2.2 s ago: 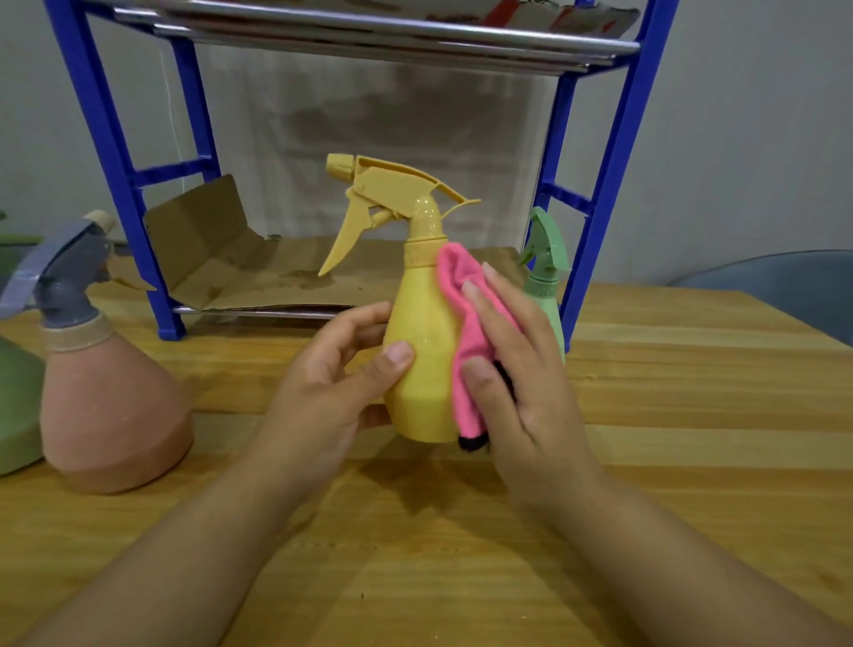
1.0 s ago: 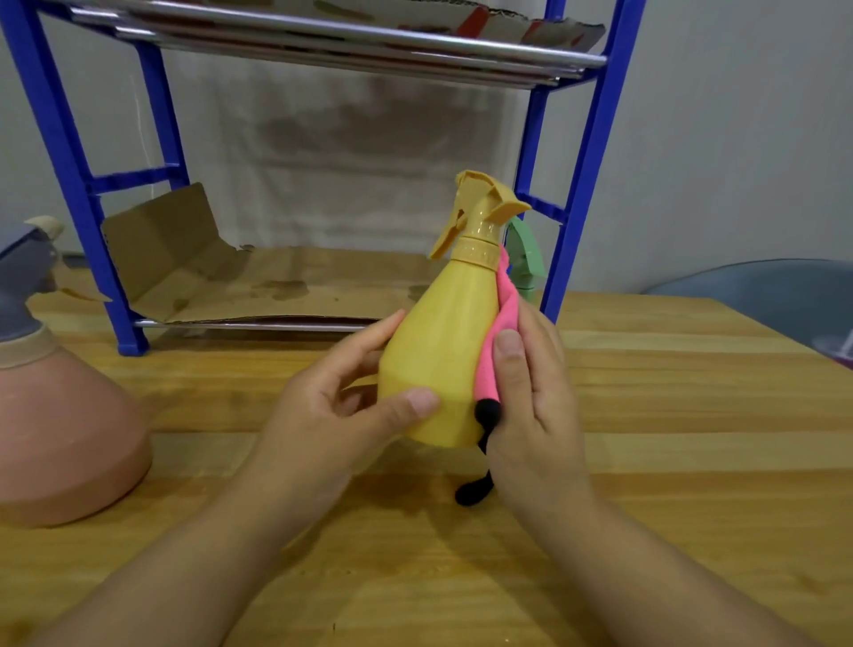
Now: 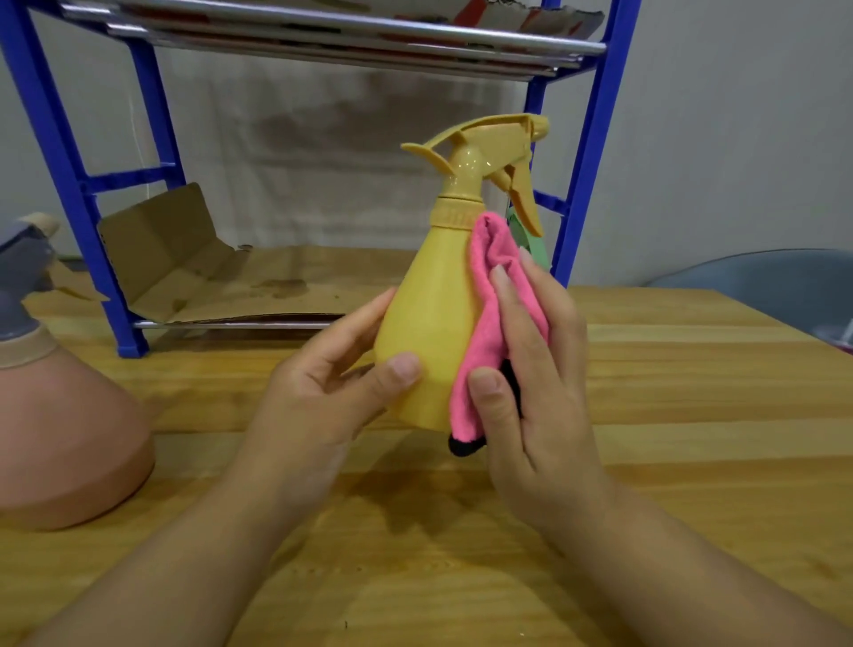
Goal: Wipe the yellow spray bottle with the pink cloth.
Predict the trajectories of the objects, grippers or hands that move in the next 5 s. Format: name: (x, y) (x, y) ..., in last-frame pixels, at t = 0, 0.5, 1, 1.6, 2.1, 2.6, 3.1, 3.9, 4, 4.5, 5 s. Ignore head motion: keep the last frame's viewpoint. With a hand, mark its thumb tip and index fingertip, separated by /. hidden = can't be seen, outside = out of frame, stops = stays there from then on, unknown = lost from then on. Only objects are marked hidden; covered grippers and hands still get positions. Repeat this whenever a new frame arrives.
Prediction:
yellow spray bottle: (440, 300) (471, 314) (450, 323) (461, 341) (446, 341) (424, 330) (371, 276) (383, 265) (376, 265) (382, 267) (366, 308)
pink cloth with black trim: (488, 327) (515, 334) (504, 326) (512, 349) (501, 351) (505, 356) (470, 340) (496, 335) (484, 343) (461, 400) (475, 387)
left hand: (433, 383)/(418, 287) (404, 357)/(423, 295) (423, 359)/(434, 311) (433, 411)/(449, 327) (425, 402)/(425, 349) (414, 413)/(425, 327) (385, 357)/(397, 307) (380, 327)/(386, 291) (401, 325)/(394, 291) (394, 352)/(387, 284) (407, 384)/(349, 292)
right hand: (481, 340)/(493, 261) (525, 319)/(508, 261) (521, 324)/(502, 254) (519, 332)/(489, 274) (505, 331)/(469, 283) (505, 318)/(454, 313) (459, 352)/(464, 265) (462, 356)/(502, 259) (440, 365)/(499, 259) (483, 354)/(472, 276) (451, 382)/(447, 324)

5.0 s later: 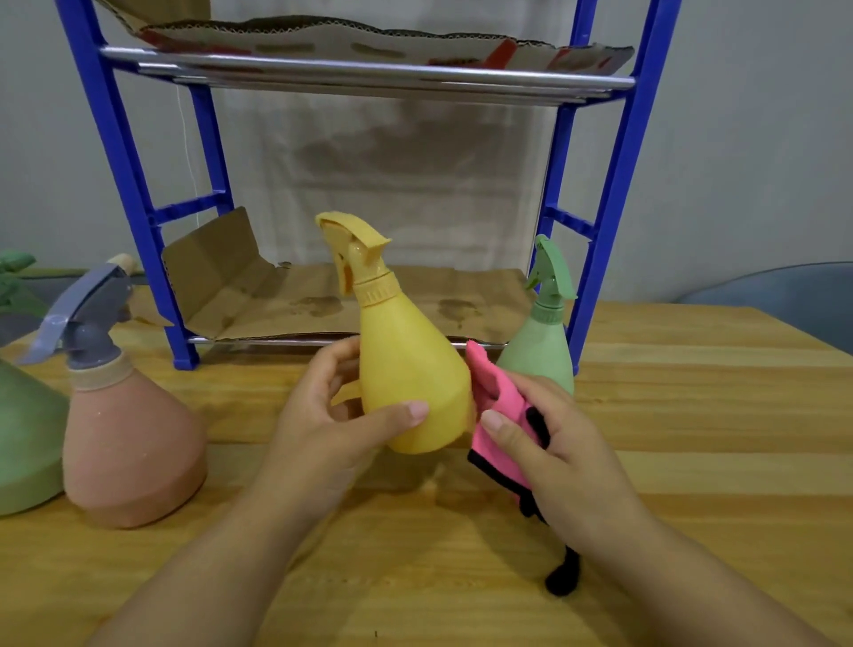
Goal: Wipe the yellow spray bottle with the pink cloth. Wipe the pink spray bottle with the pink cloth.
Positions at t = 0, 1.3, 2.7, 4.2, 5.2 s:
yellow spray bottle: (400, 350) (465, 342) (320, 385) stops
pink cloth with black trim: (498, 416) (547, 444) (374, 458) (417, 371) (347, 386)
pink spray bottle with blue-grey head: (123, 420) (123, 420) (142, 431) (319, 456) (314, 451)
left hand: (435, 415)/(383, 325) (465, 393)/(429, 338) (132, 378)/(114, 339) (332, 432)/(322, 354) (278, 356)/(312, 315)
right hand: (476, 411)/(473, 354) (510, 440)/(521, 378) (345, 460)/(338, 400) (411, 350)/(409, 291) (335, 400)/(339, 345)

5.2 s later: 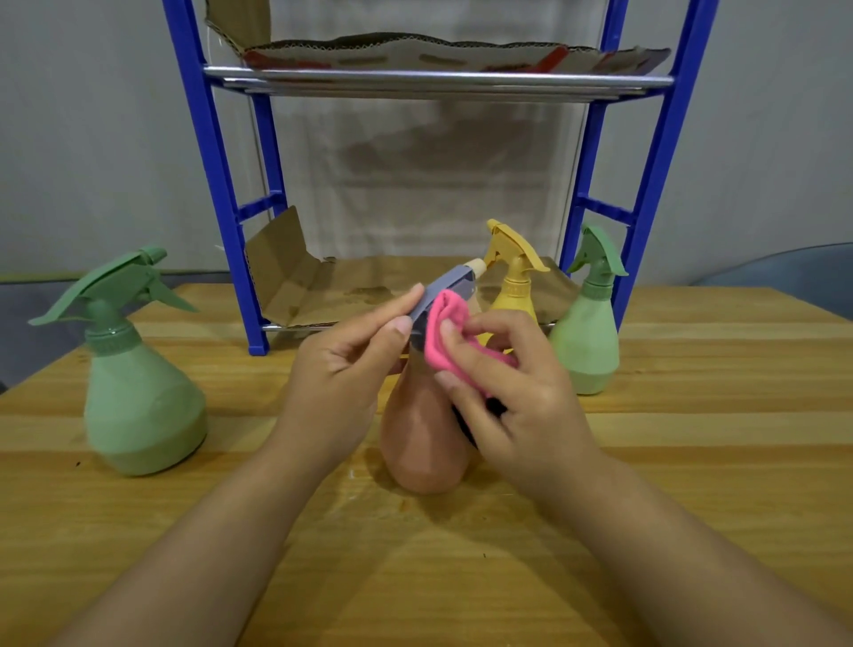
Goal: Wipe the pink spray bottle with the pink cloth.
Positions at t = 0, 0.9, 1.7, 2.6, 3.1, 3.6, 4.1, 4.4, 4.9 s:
pink cloth with black trim: (453, 350) (492, 345) (521, 382) (523, 390) (471, 354) (471, 379) (517, 398) (523, 390) (477, 357)
pink spray bottle with blue-grey head: (421, 407) (436, 399) (428, 395) (416, 382) (437, 390) (436, 392) (448, 386) (452, 379) (439, 331)
left hand: (407, 322)/(427, 290) (426, 310)/(444, 277) (428, 314)/(433, 272) (431, 280)/(439, 263) (423, 278)/(432, 254) (426, 280)/(439, 262) (446, 340)/(417, 275) (462, 428)/(433, 349) (456, 365)/(432, 309)
right hand: (445, 361)/(443, 316) (492, 328)/(491, 290) (516, 342)/(510, 301) (524, 338)/(516, 304) (476, 321)/(490, 268) (479, 342)/(481, 303) (515, 360)/(509, 324) (529, 353)/(519, 319) (486, 358)/(478, 304)

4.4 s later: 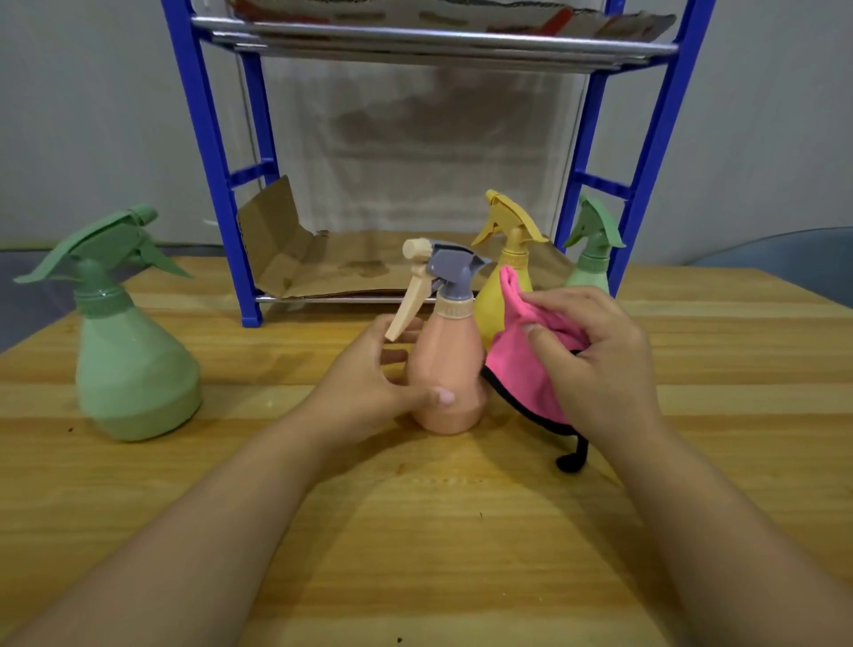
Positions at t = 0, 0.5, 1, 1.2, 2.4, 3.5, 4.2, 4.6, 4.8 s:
pink cloth with black trim: (521, 358) (478, 322) (513, 293) (487, 299) (530, 296) (518, 292) (512, 290) (537, 302) (529, 297)
pink spray bottle with blue-grey head: (449, 350) (438, 298) (472, 287) (450, 277) (488, 279) (476, 265) (469, 266) (487, 284) (487, 285)
left hand: (460, 394)/(432, 317) (457, 329)/(431, 276) (445, 316)/(444, 273) (429, 296)/(443, 273) (438, 296)/(451, 264) (444, 287)/(452, 271) (437, 289)/(448, 269) (470, 327)/(458, 294) (475, 333)/(476, 285)
right hand: (528, 321)/(518, 287) (487, 322)/(479, 269) (518, 292)/(519, 232) (481, 323)/(498, 249) (531, 293)/(541, 229) (513, 305)/(528, 239) (502, 305)/(514, 240) (538, 277)/(523, 234) (523, 288)/(525, 234)

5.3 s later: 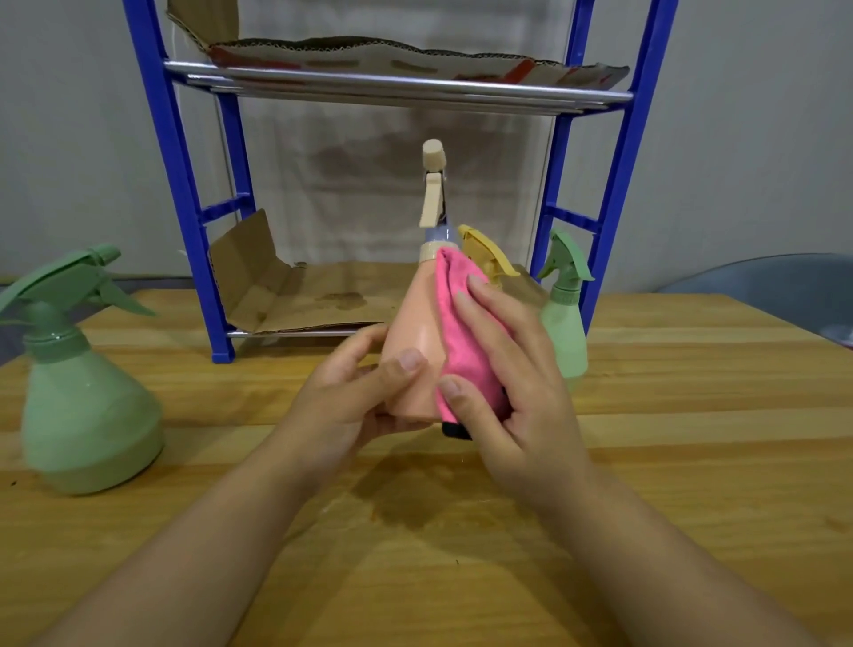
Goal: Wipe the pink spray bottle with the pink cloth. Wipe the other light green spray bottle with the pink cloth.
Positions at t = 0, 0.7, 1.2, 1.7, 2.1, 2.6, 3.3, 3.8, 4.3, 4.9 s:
pink cloth with black trim: (465, 340) (493, 327) (485, 333) (505, 341) (491, 323) (501, 354) (467, 385) (517, 388) (518, 386) (491, 421)
pink spray bottle with blue-grey head: (421, 320) (449, 322) (445, 332) (449, 314) (450, 317) (442, 293) (406, 346) (402, 347) (409, 331) (406, 332)
left hand: (425, 357)/(429, 327) (443, 391)/(429, 319) (461, 403)/(446, 322) (427, 366)/(429, 316) (430, 347)/(439, 316) (417, 329)/(408, 285) (415, 366)/(406, 324) (417, 360)/(390, 323) (417, 341)/(388, 311) (363, 403)/(346, 394)
right hand: (447, 358)/(461, 283) (478, 335)/(486, 263) (475, 331)/(484, 267) (504, 316)/(475, 267) (493, 324)/(495, 269) (510, 321)/(490, 263) (464, 373)/(447, 323) (505, 373)/(490, 332) (506, 372)/(488, 330) (474, 413)/(446, 365)

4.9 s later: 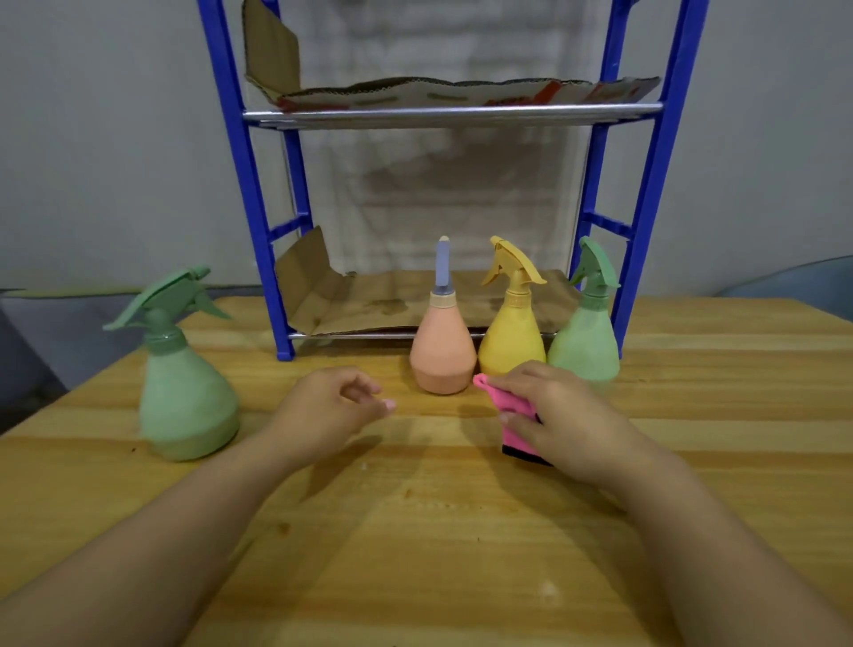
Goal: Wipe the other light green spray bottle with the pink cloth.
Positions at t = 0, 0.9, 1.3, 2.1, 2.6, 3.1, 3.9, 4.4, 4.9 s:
pink cloth with black trim: (514, 418) (348, 433) (362, 470) (351, 336) (337, 343) (330, 329) (327, 344) (323, 360) (334, 359)
light green spray bottle: (180, 382) (180, 382) (225, 391) (285, 370) (298, 376) (316, 396) (289, 386) (286, 387) (292, 390)
left hand: (400, 397)/(386, 389) (163, 359)/(143, 332) (211, 353)/(208, 326) (300, 351)/(291, 317) (309, 357)/(310, 306) (312, 369)/(324, 327) (260, 322)/(288, 290) (256, 319)/(280, 288) (265, 309)/(284, 282)
right hand: (498, 410)/(475, 366) (325, 432)/(317, 384) (341, 454)/(341, 430) (346, 322)/(351, 281) (341, 325)/(318, 305) (338, 311)/(312, 287) (322, 323)/(331, 283) (320, 341)/(320, 305) (340, 335)/(338, 297)

